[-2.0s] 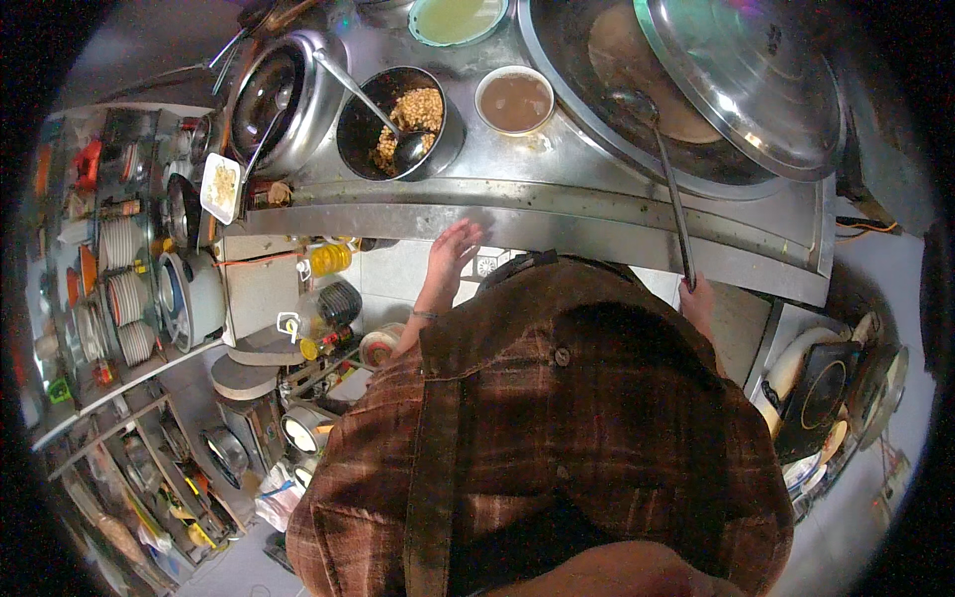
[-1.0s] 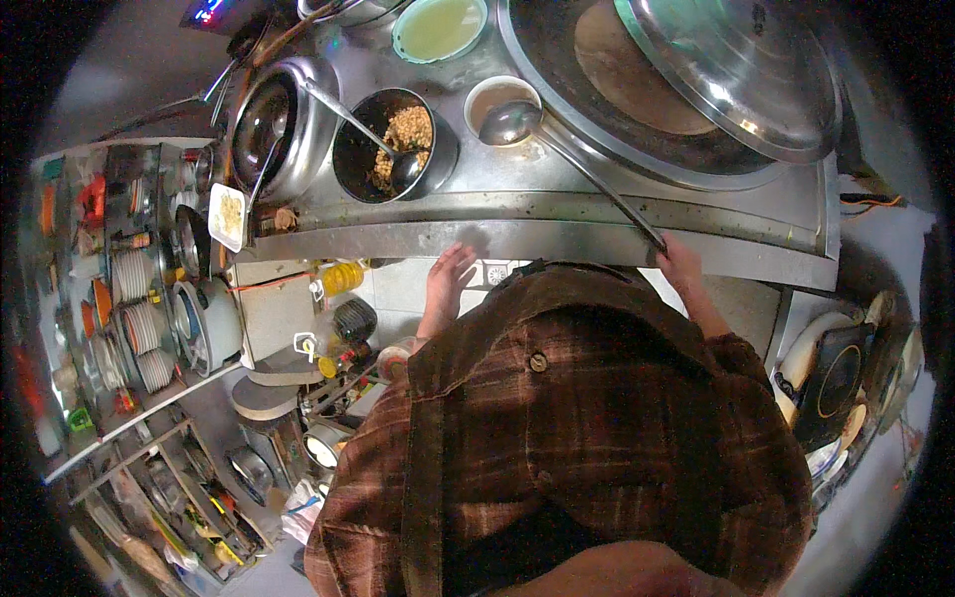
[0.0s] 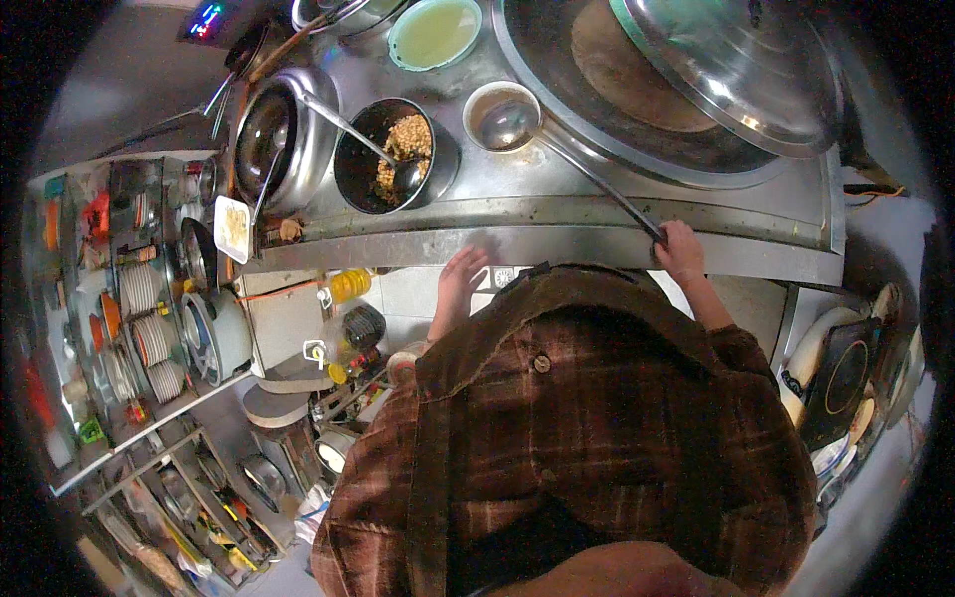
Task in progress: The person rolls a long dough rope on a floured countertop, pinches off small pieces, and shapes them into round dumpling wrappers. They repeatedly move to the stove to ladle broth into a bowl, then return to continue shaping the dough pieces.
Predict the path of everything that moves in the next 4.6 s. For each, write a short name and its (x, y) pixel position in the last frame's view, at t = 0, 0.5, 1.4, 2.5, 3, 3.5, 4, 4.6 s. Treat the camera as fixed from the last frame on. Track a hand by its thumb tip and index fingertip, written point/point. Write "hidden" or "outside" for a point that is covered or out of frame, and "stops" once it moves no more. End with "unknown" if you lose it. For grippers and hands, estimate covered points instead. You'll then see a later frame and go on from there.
long-handled steel ladle: (564, 155) (573, 159) (614, 215) hidden hidden hidden hidden hidden
left hand: (466, 256)/(471, 247) (482, 238)/(488, 228) (665, 314)/(672, 311) (681, 567)/(680, 563) (693, 573)/(691, 570) (695, 584)/(688, 580) (711, 562)/(711, 550) (692, 560)/(701, 558)
right hand: (659, 245)/(665, 229) (665, 243)/(672, 226) (636, 454)/(637, 452) (614, 582)/(613, 579) (644, 592)/(645, 590) (651, 592)/(652, 589) (650, 590)/(651, 588) (690, 568)/(696, 568)

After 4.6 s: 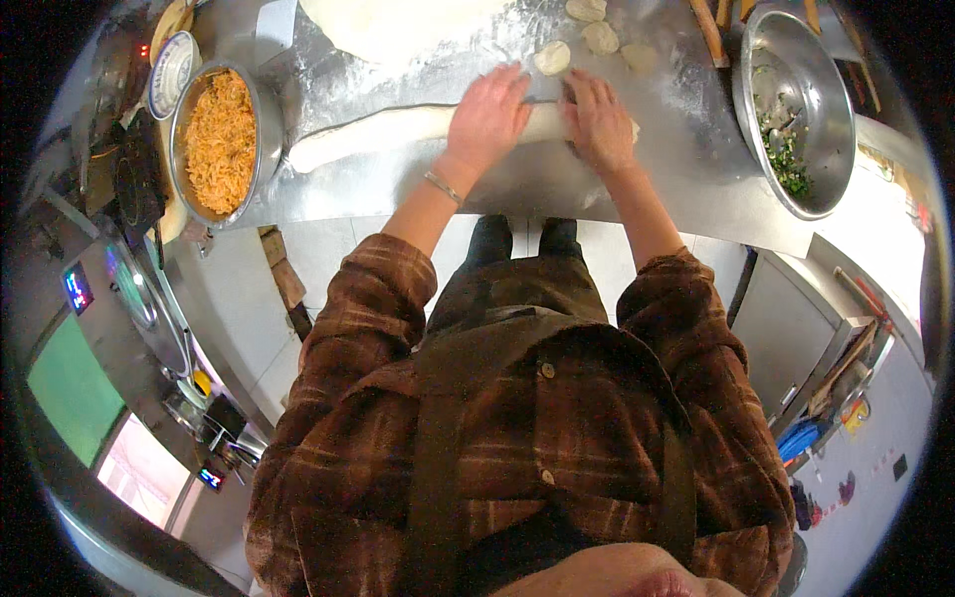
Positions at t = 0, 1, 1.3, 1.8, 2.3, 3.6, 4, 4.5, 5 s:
long dough rope: (463, 124) (468, 114) (470, 140) (466, 127) (449, 123) (457, 120) (468, 136) (478, 135) (502, 113)
left hand: (527, 106)/(522, 77) (529, 124)/(528, 89) (531, 176)/(531, 131) (539, 164)/(534, 121) (456, 145)/(442, 111) (508, 88)/(503, 56) (528, 173)/(527, 131) (533, 175)/(528, 133) (631, 135)/(634, 78)
right hand: (564, 98)/(570, 76) (585, 148)/(580, 124) (594, 172)/(591, 152) outside outside (562, 94)/(560, 76) (565, 156)/(568, 125) (609, 162)/(599, 131) (647, 104)/(647, 91)

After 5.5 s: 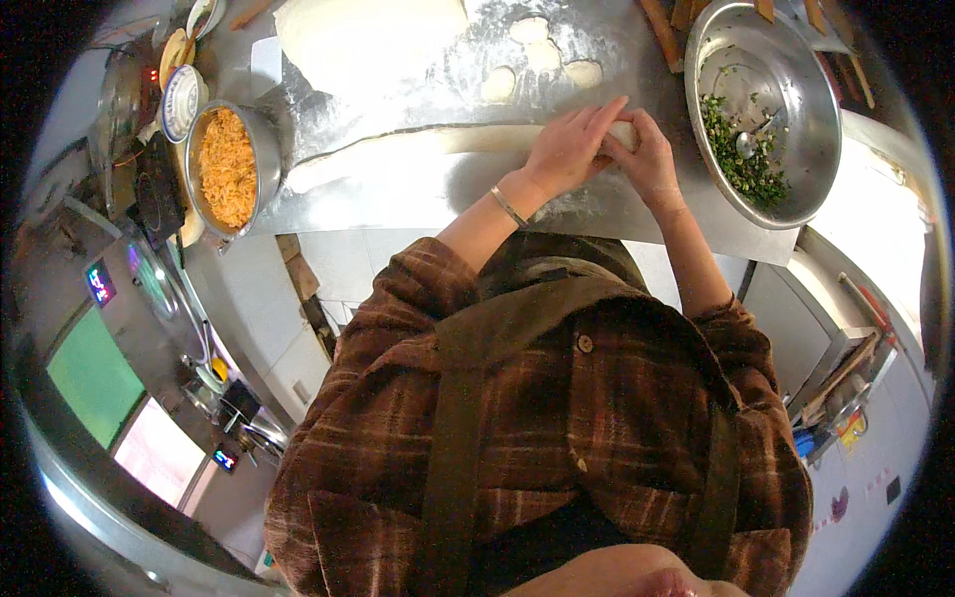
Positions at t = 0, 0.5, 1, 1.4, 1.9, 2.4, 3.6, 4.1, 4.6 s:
long dough rope: (460, 139) (442, 142) (436, 142) (430, 140) (427, 141) (422, 142) (409, 145) (405, 147) (371, 161)
small dough piece: hidden (613, 145) (591, 31) (599, 31) (599, 31) (599, 31) (599, 31) (599, 31) hidden
small dough piece: hidden hidden hidden hidden (600, 124) (499, 40) (468, 33) (468, 33) hidden
small dough piece: hidden hidden hidden hidden hidden hidden (572, 47) (517, 54) hidden
left hand: (606, 157)/(620, 101) (593, 141)/(599, 120) (562, 148)/(565, 120) (567, 147)/(564, 109) (574, 138)/(578, 104) (543, 149)/(549, 121) (559, 147)/(562, 123) (511, 145)/(516, 137) (423, 207)/(399, 181)
right hand: (603, 136)/(615, 117) (594, 134)/(598, 130) (592, 71)/(601, 36) (567, 125)/(574, 100) (570, 126)/(580, 116) (521, 73)/(507, 35) (524, 73)/(524, 34) outside (405, 31)/(397, 34)

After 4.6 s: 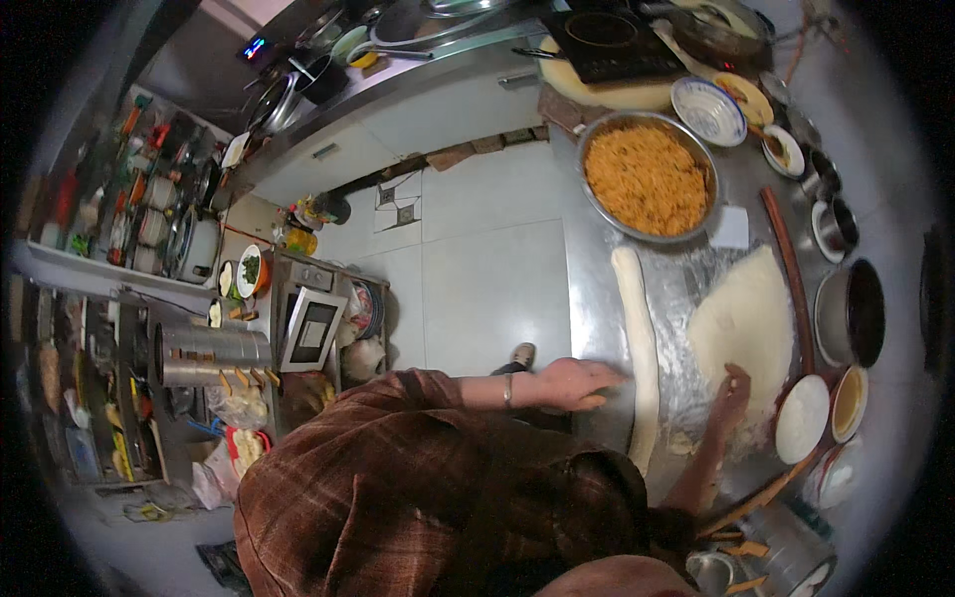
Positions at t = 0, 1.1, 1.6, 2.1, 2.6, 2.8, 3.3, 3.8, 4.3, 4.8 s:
left hand: (602, 400)/(623, 378) (384, 132)/(389, 123) (374, 76)/(377, 70) (368, 50)/(370, 45) (373, 80)/(381, 82) (373, 79)/(381, 79) (379, 88)/(385, 83) (370, 72)/(377, 66) (362, 64)/(366, 56) (365, 65)/(368, 57)
right hand: (730, 375)/(729, 367) (489, 53)/(486, 51) outside outside outside outside outside outside outside outside

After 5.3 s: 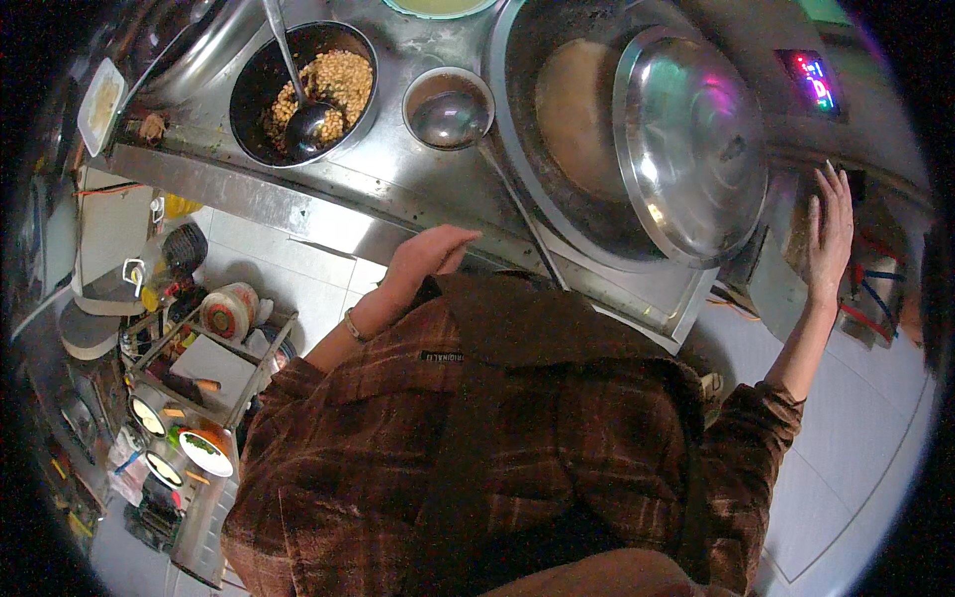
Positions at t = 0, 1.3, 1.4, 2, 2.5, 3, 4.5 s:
left hand: (457, 250)/(474, 231) (455, 252)/(475, 231) (455, 252)/(476, 231) (455, 251)/(474, 232) (460, 250)/(475, 234) (456, 250)/(473, 231) (451, 273)/(478, 255)
right hand: (817, 196)/(821, 170) (815, 198)/(820, 174) (815, 197)/(819, 174) (813, 195)/(817, 170) (813, 196)/(816, 172) (811, 193)/(814, 168) (531, 264)/(539, 246)

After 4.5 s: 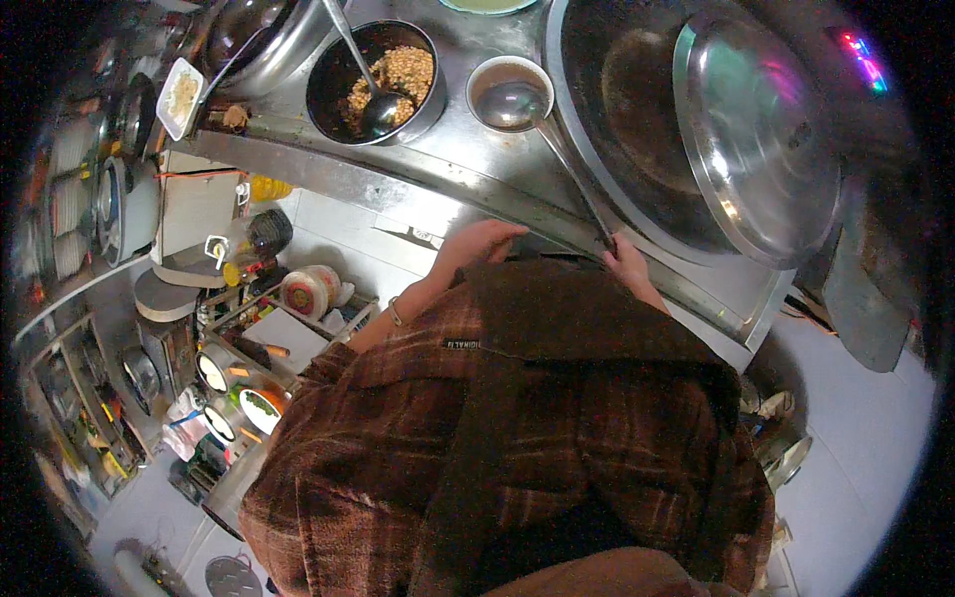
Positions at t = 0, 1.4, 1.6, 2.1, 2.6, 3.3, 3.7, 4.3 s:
long-handled steel ladle: (555, 152) (687, 198) (691, 208) (686, 158) (651, 101) (689, 167) (655, 90) (698, 189)
left hand: (509, 244)/(534, 225) (512, 240)/(532, 222) (507, 232)/(527, 212) (498, 224)/(516, 204) (509, 207)/(526, 191) (506, 209)/(522, 191) (516, 204)/(533, 189) (522, 211)/(537, 196)
right hand: (602, 253)/(611, 236) (656, 285)/(672, 259) (661, 291)/(681, 266) (667, 204)/(683, 194) (646, 191)/(657, 175) (678, 201)/(692, 196) (641, 176)/(653, 165) (683, 264)/(695, 247)

